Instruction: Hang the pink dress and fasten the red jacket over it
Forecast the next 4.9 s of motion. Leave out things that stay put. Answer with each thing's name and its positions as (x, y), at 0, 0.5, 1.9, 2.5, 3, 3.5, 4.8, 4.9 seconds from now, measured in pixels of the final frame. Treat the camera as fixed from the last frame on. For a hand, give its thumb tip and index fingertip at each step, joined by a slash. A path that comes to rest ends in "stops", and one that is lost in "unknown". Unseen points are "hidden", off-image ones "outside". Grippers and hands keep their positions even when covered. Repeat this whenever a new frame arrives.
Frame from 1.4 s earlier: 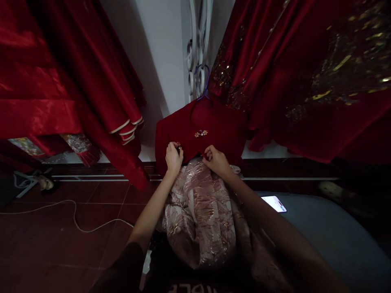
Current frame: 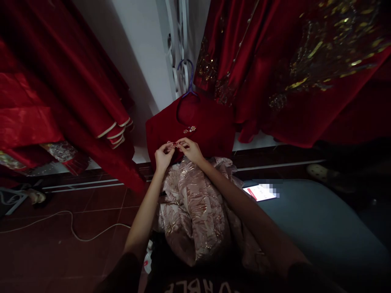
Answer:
left hand: (174, 149)/(174, 144) (175, 147)/(174, 144) (173, 163)/(170, 155) (168, 153)/(165, 147) (190, 170)/(188, 164) (189, 164)/(184, 160) (186, 162)/(185, 159) (186, 162)/(185, 159)
right hand: (179, 146)/(176, 144) (178, 147)/(175, 145) (211, 153)/(209, 151) (203, 156)/(197, 153) (202, 154)/(204, 152) (185, 157)/(188, 156) (188, 160)/(187, 157) (188, 161)/(188, 157)

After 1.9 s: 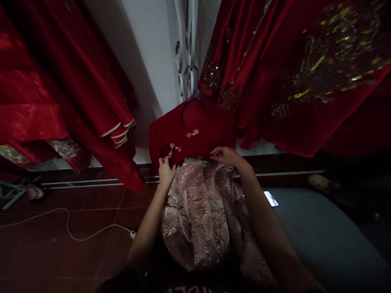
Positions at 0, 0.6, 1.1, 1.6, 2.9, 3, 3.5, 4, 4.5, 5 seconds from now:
left hand: (174, 166)/(171, 157) (170, 154)/(167, 149) (190, 173)/(189, 166) (190, 167)/(185, 163) (187, 165)/(185, 162) (186, 165)/(186, 162) (189, 167)/(189, 165) (185, 169)/(186, 166) (191, 170)/(191, 165) (191, 169)/(190, 167)
right hand: (212, 158)/(210, 155) (204, 160)/(198, 156) (203, 158)/(205, 156) (186, 160)/(189, 159) (189, 163)/(189, 160) (189, 164)/(189, 160) (190, 165)/(190, 161) (192, 163)/(194, 160) (197, 165)/(196, 161) (194, 166)/(194, 164)

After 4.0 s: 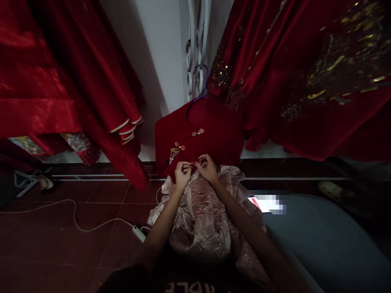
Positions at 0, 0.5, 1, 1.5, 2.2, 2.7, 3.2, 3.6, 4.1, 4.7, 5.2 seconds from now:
red jacket: (199, 135) (199, 135) (199, 135) (199, 134) (199, 134) (200, 135) (203, 139) (203, 140) (202, 139) (201, 139) (210, 127)
left hand: (190, 169)/(190, 165) (196, 169)/(196, 164) (196, 169)/(194, 167) (186, 156)/(191, 161) (182, 147)/(184, 146) (195, 137)/(195, 139) (205, 136)/(202, 136) (204, 137)/(202, 137) (201, 133)/(202, 134) (199, 135)/(198, 133) (177, 131)/(170, 115)
right hand: (197, 163)/(199, 160) (201, 165)/(201, 161) (199, 166)/(198, 164) (203, 168)/(201, 166) (203, 168)/(202, 166) (207, 167)/(205, 167) (207, 166)/(205, 167) (207, 165)/(203, 163) (206, 165)/(203, 163) (199, 171)/(202, 171) (187, 128)/(191, 123)

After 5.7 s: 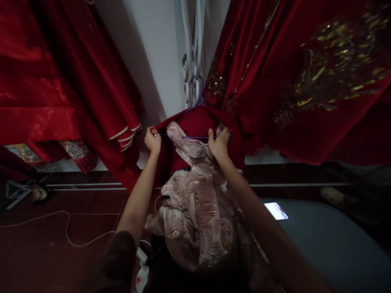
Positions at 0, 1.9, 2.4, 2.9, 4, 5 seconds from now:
red jacket: (197, 122) (199, 124) (201, 131) (169, 164) (166, 157) (166, 157)
purple wire hanger: (200, 105) (200, 105) (200, 105) (200, 105) (198, 113) (196, 116)
left hand: (155, 134)/(155, 129) (160, 138)/(162, 128) (161, 136)/(163, 138) (175, 163)/(174, 160) (162, 133)/(158, 136) (202, 156)/(198, 157)

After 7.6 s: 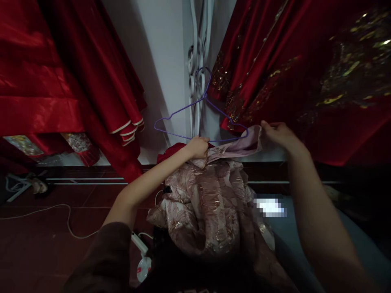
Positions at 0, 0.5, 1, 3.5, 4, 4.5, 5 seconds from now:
left hand: (208, 152)/(205, 150) (212, 153)/(209, 151) (221, 149)/(220, 150) (174, 121)/(175, 123) (173, 151)/(171, 150) (166, 137)/(166, 139) (184, 107)/(183, 108)
right hand: (261, 126)/(265, 132) (248, 121)/(244, 107) (241, 123)/(242, 115) (242, 108)/(237, 113) (239, 109)/(237, 118) (241, 108)/(244, 121) (237, 115)/(233, 120)

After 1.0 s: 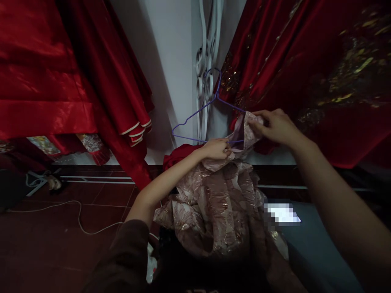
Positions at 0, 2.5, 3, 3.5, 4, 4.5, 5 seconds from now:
red jacket: (178, 155) (178, 155) (179, 159) (175, 159) (185, 158) (190, 146) (184, 145)
left hand: (230, 151)/(228, 152) (182, 122)/(182, 124) (179, 152)/(177, 151) (174, 138)/(173, 140) (191, 108)/(191, 110) (192, 114)/(190, 121) (190, 115)/(189, 121)
right hand: (251, 124)/(252, 115) (252, 109)/(247, 114) (249, 110)/(246, 119) (251, 109)/(254, 122) (247, 116)/(243, 121) (221, 121)/(226, 120) (209, 138)/(209, 144)

